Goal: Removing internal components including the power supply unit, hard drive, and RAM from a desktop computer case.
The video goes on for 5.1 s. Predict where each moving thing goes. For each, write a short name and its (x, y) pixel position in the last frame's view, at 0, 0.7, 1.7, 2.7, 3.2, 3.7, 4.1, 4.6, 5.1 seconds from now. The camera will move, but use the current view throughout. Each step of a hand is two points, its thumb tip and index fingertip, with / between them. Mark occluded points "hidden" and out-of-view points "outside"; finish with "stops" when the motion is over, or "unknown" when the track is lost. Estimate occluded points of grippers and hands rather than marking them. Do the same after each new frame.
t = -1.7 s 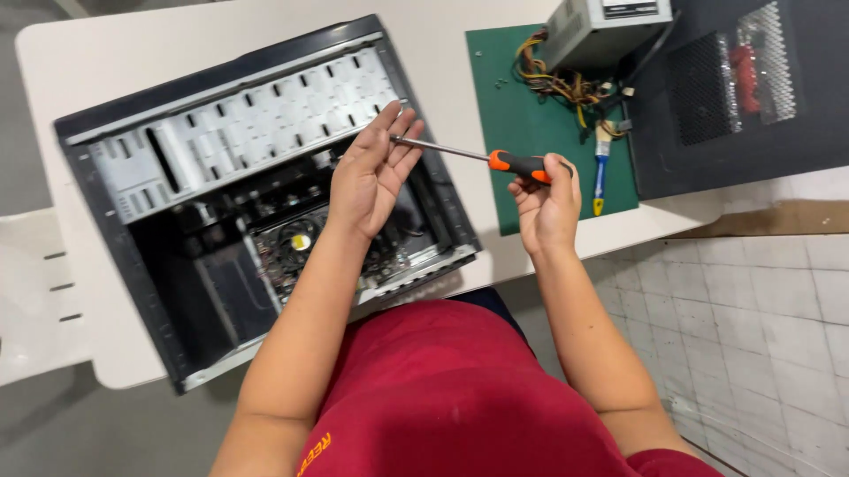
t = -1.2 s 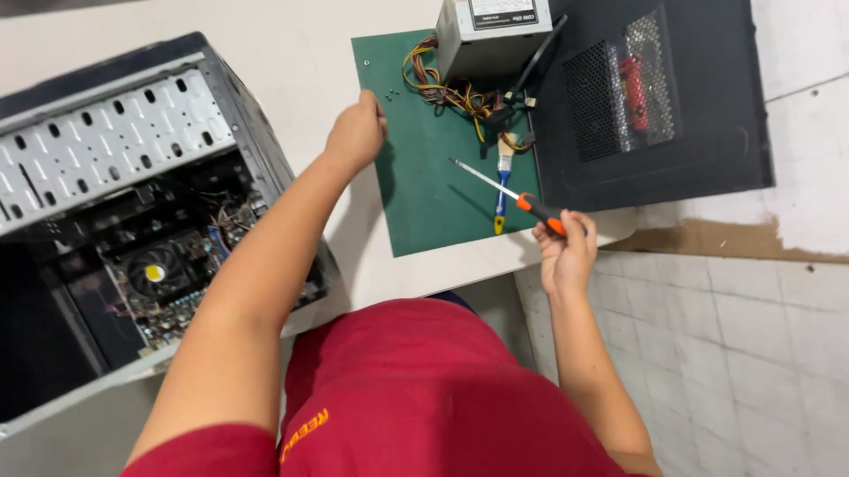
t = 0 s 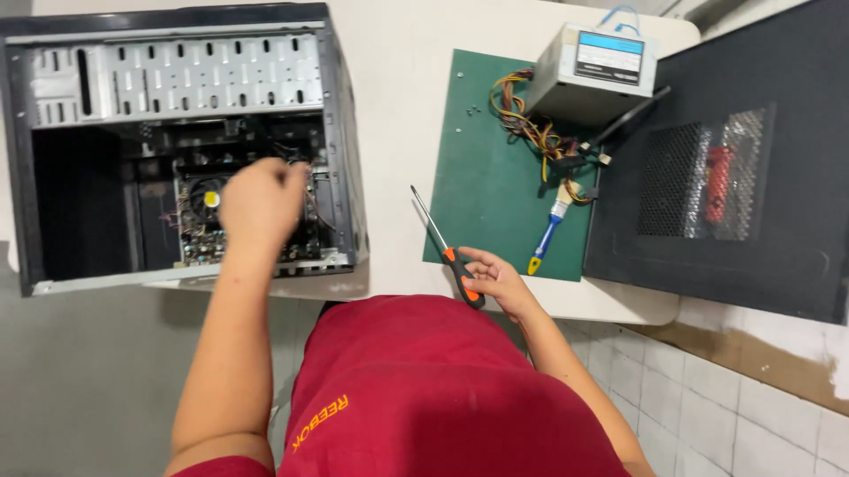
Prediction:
orange and black screwdriver: (451, 257) (413, 226) (409, 238) stops
hard drive: hidden (230, 149) (380, 186) (388, 86) (391, 90) (392, 89) (368, 74) (400, 82) (455, 71)
left hand: (306, 171)/(292, 183) (245, 160)/(238, 173) (307, 214)/(352, 190) (339, 108)/(383, 106) (342, 110)/(384, 111) (337, 100)/(385, 104) (309, 95)/(361, 88) (368, 83)/(405, 86) (466, 117)/(464, 76)
right hand: (465, 285)/(461, 250) (411, 256)/(421, 222) (411, 179)/(399, 161) (472, 119)/(468, 118) (512, 149)/(509, 145) (494, 104)/(485, 93) (466, 78)/(458, 79) (460, 138)/(457, 137) (484, 180)/(483, 174)

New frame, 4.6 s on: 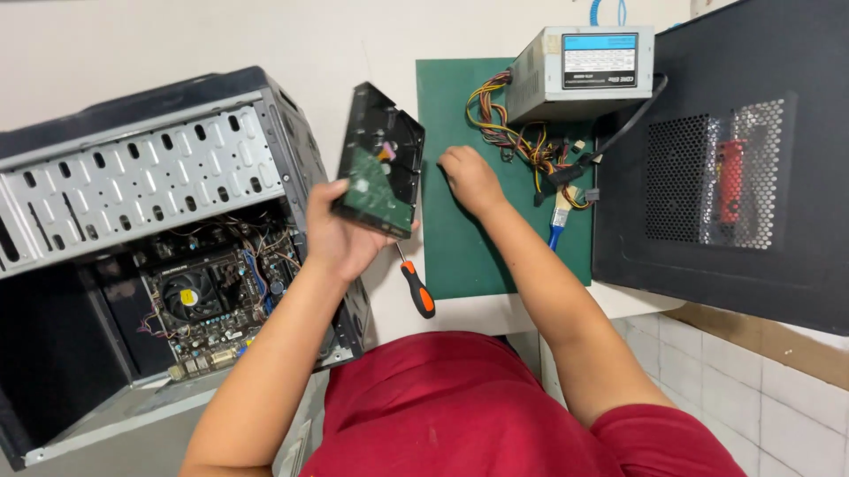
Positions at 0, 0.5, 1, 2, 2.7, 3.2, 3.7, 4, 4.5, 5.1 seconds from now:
hard drive: (382, 160) (440, 112) (456, 110) (451, 118) (477, 113) (479, 116) (480, 108) (476, 111) (479, 114) (481, 123)
grey power supply unit with cables: (581, 73) (581, 73) (581, 73) (572, 77) (594, 77) (594, 80) (607, 79) stops
left hand: (347, 177)/(386, 156) (455, 157)/(444, 113) (475, 156)/(461, 117) (455, 165)/(418, 111) (482, 166)/(436, 107) (483, 166)/(441, 107) (433, 105)/(440, 62) (431, 108)/(435, 68) (429, 116)/(430, 75) (430, 154)/(425, 121)
right hand: (448, 164)/(443, 164) (480, 203)/(478, 197) (477, 235)/(476, 225) (589, 115)/(595, 27) (612, 116)/(623, 32) (609, 114)/(617, 35) (448, 157)/(464, 108) (447, 130)/(447, 100) (443, 134)/(450, 104) (519, 185)/(507, 185)

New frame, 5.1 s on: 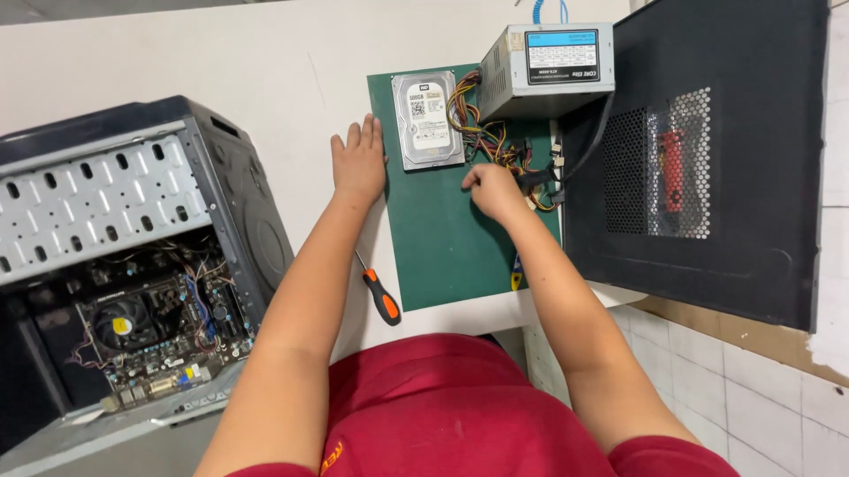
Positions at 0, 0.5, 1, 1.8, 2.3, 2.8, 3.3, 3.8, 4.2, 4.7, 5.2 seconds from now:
left hand: (385, 156)/(378, 124) (400, 246)/(391, 223) (395, 244)/(392, 230) (398, 270)/(399, 232) (399, 240)/(397, 224) (399, 243)/(397, 227) (397, 246)/(396, 224) (399, 243)/(397, 224) (401, 246)/(399, 226) stops
right hand: (477, 184)/(466, 185) (466, 154)/(459, 145) (467, 199)/(460, 200) (450, 124)/(444, 116) (424, 158)/(420, 147) (436, 156)/(437, 146) (439, 152)/(435, 145) (430, 153)/(431, 151) (442, 162)/(445, 161) (428, 176)/(430, 175) (435, 173)/(443, 176)

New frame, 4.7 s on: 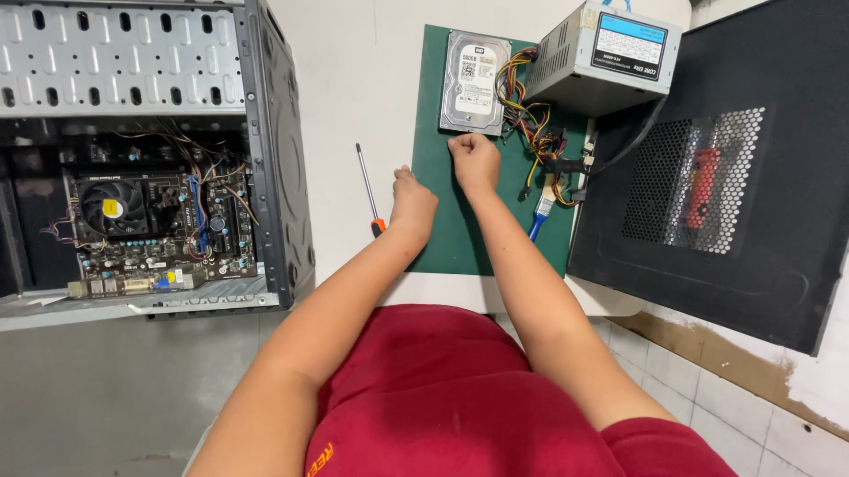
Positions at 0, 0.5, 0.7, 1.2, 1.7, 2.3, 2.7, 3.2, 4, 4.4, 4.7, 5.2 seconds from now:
left hand: (405, 209)/(412, 183) (406, 208)/(412, 184) (410, 203)/(412, 182) (408, 201)/(412, 182) (446, 244)/(424, 217) (274, 257)/(261, 255) (81, 162)/(80, 171) (95, 161)/(87, 168) (83, 165)/(74, 166) (51, 158)/(54, 165) (64, 159)/(56, 159) (86, 157)/(81, 159)
right hand: (453, 142)/(455, 143) (461, 141)/(467, 147) (465, 142)/(471, 148) (473, 121)/(475, 119) (461, 145)/(467, 140) (358, 131)/(357, 139) (189, 158)/(208, 159) (192, 157)/(214, 153) (210, 153)/(228, 154) (207, 154)/(228, 149) (204, 152)/(220, 153) (209, 157)/(224, 151)

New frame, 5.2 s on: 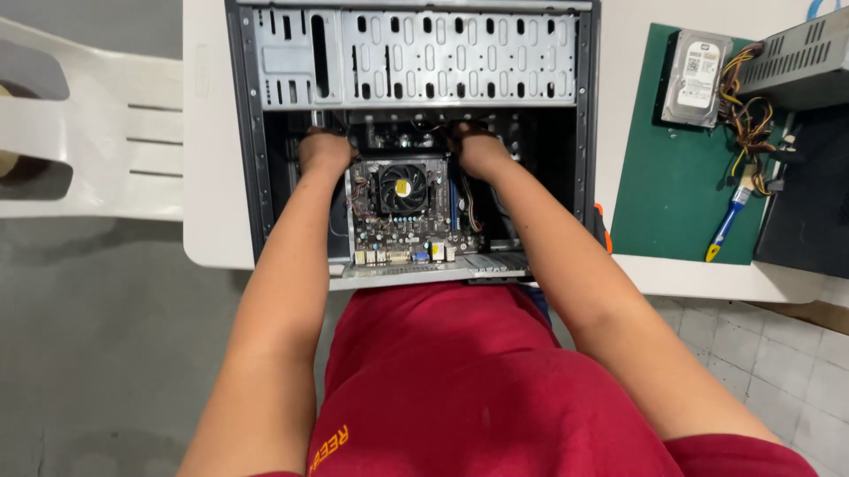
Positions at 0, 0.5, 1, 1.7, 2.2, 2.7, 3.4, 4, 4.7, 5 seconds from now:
RAM stick: (402, 152) (402, 152) (402, 152) (392, 151) (663, 63) (642, 103) (647, 87) stops
left hand: (337, 143)/(321, 146) (344, 152)/(319, 145) (350, 152)/(322, 143) (337, 138)/(329, 147) (344, 142)/(337, 155) (348, 142)/(338, 155) (350, 145)/(339, 153) (345, 142)/(335, 149) (354, 139)/(338, 146) (355, 139)/(339, 146)
right hand: (453, 144)/(454, 138) (456, 144)/(456, 136) (453, 141)/(456, 135) (421, 150)/(421, 150) (645, 99)/(646, 102) (638, 123)/(636, 123) (639, 134)/(650, 132) (666, 87)/(662, 81) (473, 187)/(476, 188) (469, 195)/(472, 191)

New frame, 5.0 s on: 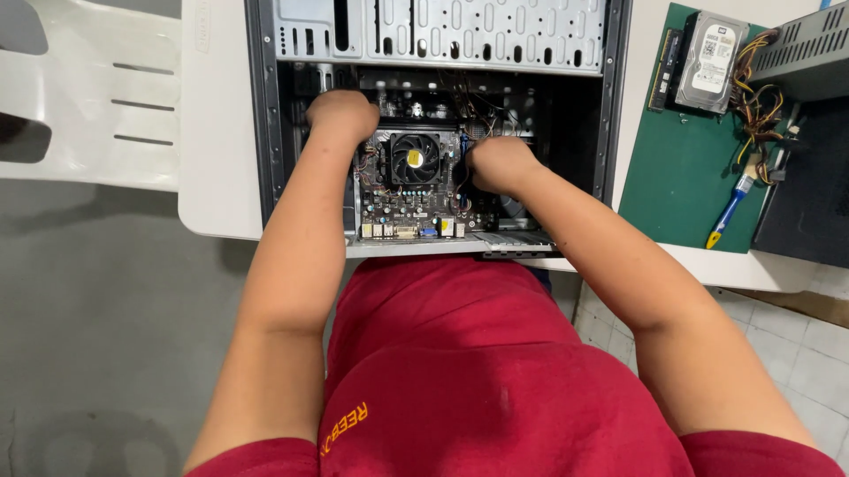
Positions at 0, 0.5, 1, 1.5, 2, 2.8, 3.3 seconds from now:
right hand: (480, 174)/(483, 171) (481, 177)/(483, 176) (475, 184)/(478, 176) (489, 174)/(491, 180) (489, 180)/(480, 185) (473, 178)/(483, 180) (466, 184)/(488, 181)

